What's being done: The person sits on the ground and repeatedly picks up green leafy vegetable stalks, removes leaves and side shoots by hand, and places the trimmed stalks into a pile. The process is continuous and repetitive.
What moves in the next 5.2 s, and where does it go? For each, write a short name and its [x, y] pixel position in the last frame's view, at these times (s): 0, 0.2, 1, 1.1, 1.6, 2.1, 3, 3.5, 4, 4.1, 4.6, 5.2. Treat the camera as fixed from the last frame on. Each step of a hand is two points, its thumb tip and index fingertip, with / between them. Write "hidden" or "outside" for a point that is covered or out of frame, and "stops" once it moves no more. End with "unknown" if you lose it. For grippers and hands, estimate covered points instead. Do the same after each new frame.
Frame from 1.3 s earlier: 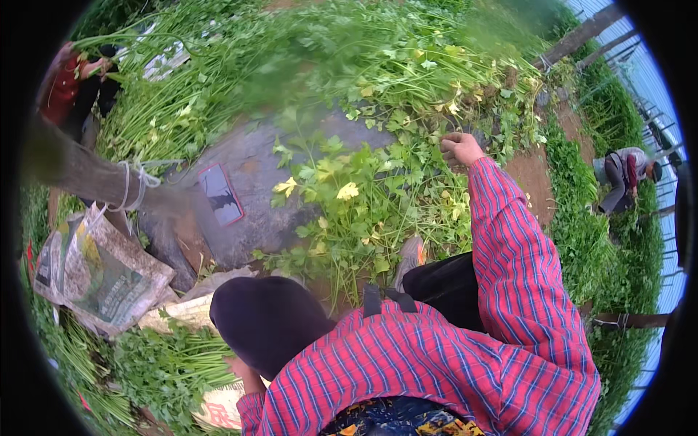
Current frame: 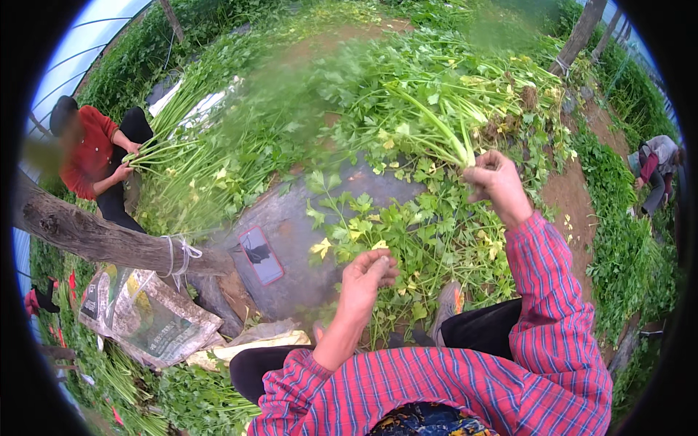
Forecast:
celery plant with thick pale stalks: [434, 120] [426, 182] [415, 190] [418, 190] [413, 181] [420, 167] [400, 193] [316, 291] [187, 410] [212, 407] hidden hidden
left hand: [387, 257]/[387, 251] [418, 264]/[425, 267] [414, 264]/[416, 263] [415, 263]/[415, 263] [408, 254]/[408, 259] [422, 262]/[422, 263] [383, 246]/[389, 254] [254, 409]/[244, 383] [256, 406]/[258, 406] [281, 391]/[283, 390] [233, 389]/[232, 389] [366, 256]/[368, 249]
right hand: [466, 173]/[473, 168] [433, 271]/[444, 263] [427, 254]/[426, 252] [427, 253]/[426, 253] [483, 258]/[480, 257] [425, 246]/[422, 245] [394, 279]/[384, 277] [387, 194]/[345, 204] [219, 190]/[217, 168] [296, 173]/[295, 162] [522, 164]/[520, 163] [487, 108]/[491, 113]

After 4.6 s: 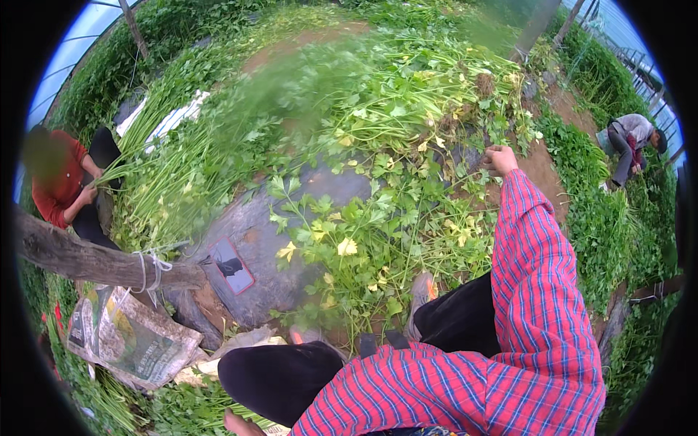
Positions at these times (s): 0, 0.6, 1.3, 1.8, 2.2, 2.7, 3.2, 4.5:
celery plant with slender green stalks: hidden [408, 98] [411, 176] [394, 200] [391, 192] [396, 194] [418, 194] [192, 430]
left hand: [223, 403]/[222, 403] [327, 255]/[329, 247] [385, 268]/[393, 270] [387, 285]/[385, 279] [383, 280]/[377, 277] [382, 279]/[389, 284] [372, 284]/[378, 293] [264, 430]/[266, 425]
right hand: [482, 150]/[480, 149] [443, 98]/[447, 104] [431, 253]/[427, 251] [395, 286]/[396, 285] [407, 282]/[409, 281] [399, 275]/[394, 272] [382, 286]/[379, 276] unknown

